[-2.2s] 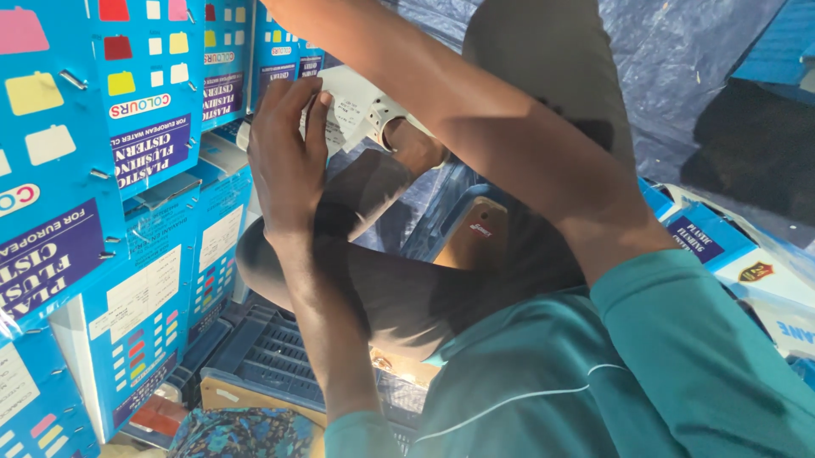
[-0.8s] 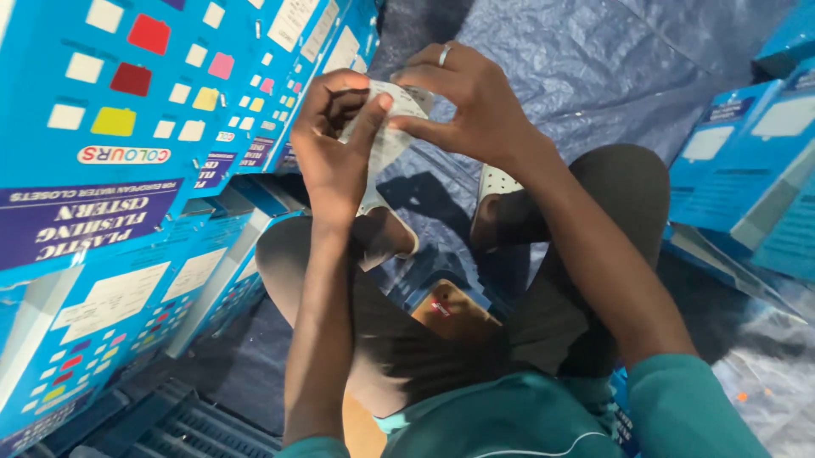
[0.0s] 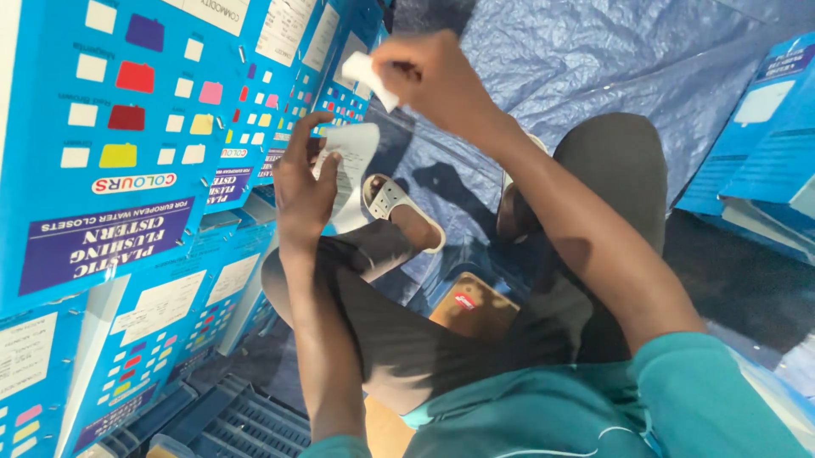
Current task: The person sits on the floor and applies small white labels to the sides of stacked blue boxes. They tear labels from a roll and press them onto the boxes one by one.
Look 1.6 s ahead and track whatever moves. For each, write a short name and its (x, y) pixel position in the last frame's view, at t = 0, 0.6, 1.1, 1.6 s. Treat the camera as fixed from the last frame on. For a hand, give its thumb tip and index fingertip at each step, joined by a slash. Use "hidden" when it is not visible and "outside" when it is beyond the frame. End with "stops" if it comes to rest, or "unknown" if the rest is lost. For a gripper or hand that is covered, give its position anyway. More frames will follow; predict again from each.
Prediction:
white label strip with backing paper: (349, 165) (372, 147) (377, 166) (350, 183)
small white printed label: (369, 76) (348, 61) (343, 57) (335, 75)
left hand: (339, 157)/(330, 115) (342, 158)/(343, 123) (345, 156)/(349, 130) (330, 115)/(333, 115)
right hand: (379, 74)/(377, 73) (359, 69)/(354, 40) (359, 68)/(364, 40) (351, 78)/(352, 60)

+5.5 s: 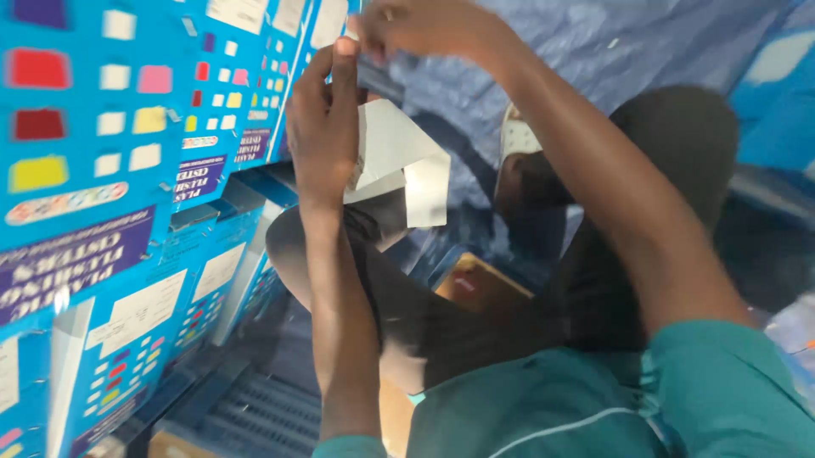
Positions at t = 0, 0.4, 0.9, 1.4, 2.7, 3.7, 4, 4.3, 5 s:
white label strip with backing paper: (397, 150) (401, 97) (415, 74) (372, 112) (366, 76) (403, 122) (414, 142) (411, 138) (403, 148)
left hand: (347, 47)/(360, 62) (352, 76)/(354, 66) (381, 114)/(378, 98) (365, 95)/(360, 84) (353, 71)/(373, 72) (401, 112)/(394, 89) (406, 119)/(403, 104) (400, 117)/(394, 99) (394, 123)/(385, 104)
right hand: (355, 5)/(368, 40) (421, 48)/(431, 38) (425, 8)/outside (409, 10)/outside (392, 79)/(387, 61) (405, 103)/(405, 84) (416, 117)/(417, 110) (413, 100)/(426, 95) (408, 96)/(410, 91)

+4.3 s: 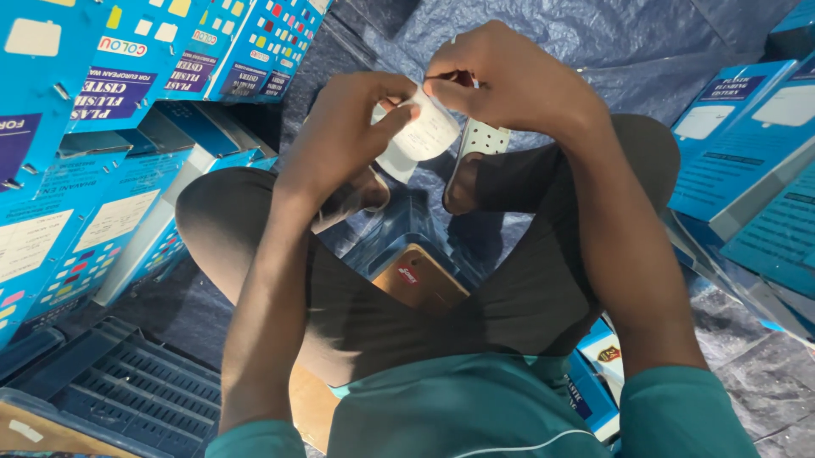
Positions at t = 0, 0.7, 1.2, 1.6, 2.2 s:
white label strip with backing paper: (420, 131) (409, 139) (379, 126) (367, 138) (389, 201)
small white printed label: hidden hidden outside (406, 9) (331, 1)
left hand: (419, 107)/(414, 87) (409, 111)/(403, 88) (368, 132)/(371, 114) (425, 156)/(429, 152) (428, 245)/(429, 238)
right hand: (433, 94)/(444, 93) (429, 88)/(430, 84) outside (419, 11)/(431, 19) outside

